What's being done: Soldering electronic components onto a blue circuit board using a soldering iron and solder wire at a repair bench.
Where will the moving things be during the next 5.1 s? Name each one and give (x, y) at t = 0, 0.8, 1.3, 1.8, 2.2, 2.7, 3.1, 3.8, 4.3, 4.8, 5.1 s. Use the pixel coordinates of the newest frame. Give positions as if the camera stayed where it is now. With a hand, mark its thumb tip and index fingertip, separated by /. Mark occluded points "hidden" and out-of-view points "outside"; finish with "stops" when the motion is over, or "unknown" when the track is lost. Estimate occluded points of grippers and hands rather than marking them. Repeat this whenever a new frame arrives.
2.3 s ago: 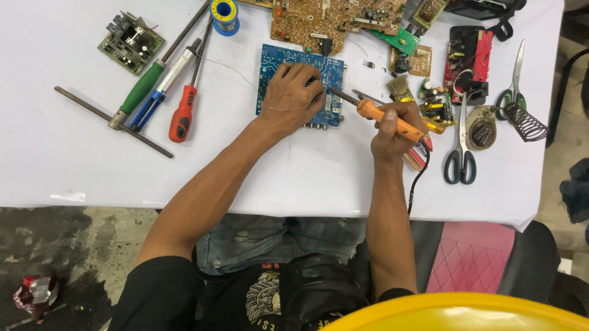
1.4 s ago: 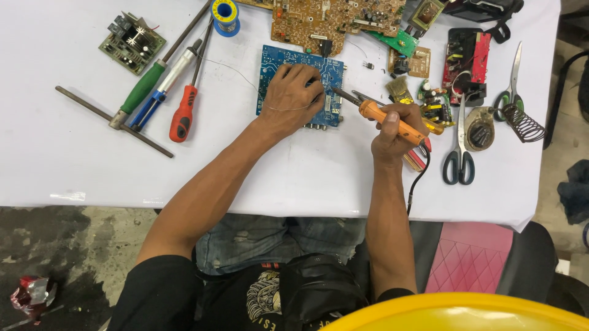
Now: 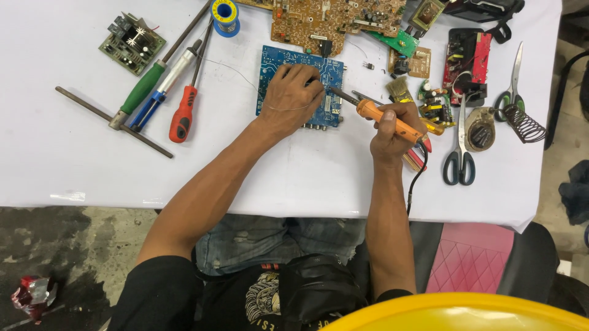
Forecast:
orange soldering iron: (375, 113) (377, 114) (376, 115) (377, 115) (375, 114) (375, 114) (375, 113) (376, 114) (378, 113) (378, 112) (398, 77)
right hand: (392, 110)/(381, 109) (396, 113)/(385, 110) (395, 113)/(385, 110) (396, 113)/(385, 111) (395, 112)/(384, 109) (394, 111)/(385, 110) (393, 110)/(383, 109) (394, 111)/(384, 110) (397, 112)/(385, 111) (398, 112)/(388, 107) (385, 96)/(404, 76)

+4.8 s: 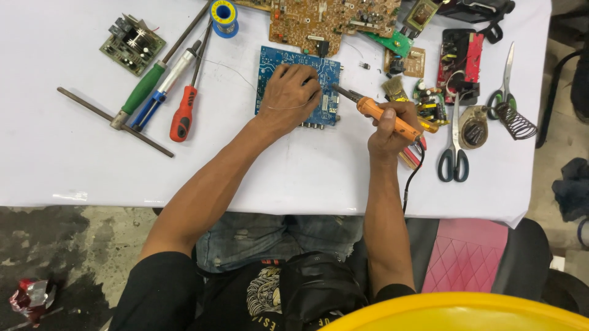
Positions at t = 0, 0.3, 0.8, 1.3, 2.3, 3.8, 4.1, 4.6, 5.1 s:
orange soldering iron: (375, 110) (393, 76) (340, 93) (359, 54) (383, 62) (372, 105) stops
thin solder wire: (263, 104) (262, 107) (263, 98) (277, 66) (270, 90) (273, 99) stops
left hand: (318, 90)/(317, 90) (319, 98)/(315, 98) (326, 100)/(324, 102) (336, 58)/(336, 61) (328, 70)/(325, 68) (327, 66)/(324, 66) stops
right hand: (394, 111)/(384, 106) (380, 95)/(399, 75) (328, 102)/(326, 104) (346, 64)/(341, 62) (380, 75)/(389, 59) (377, 108)/(379, 103) stops

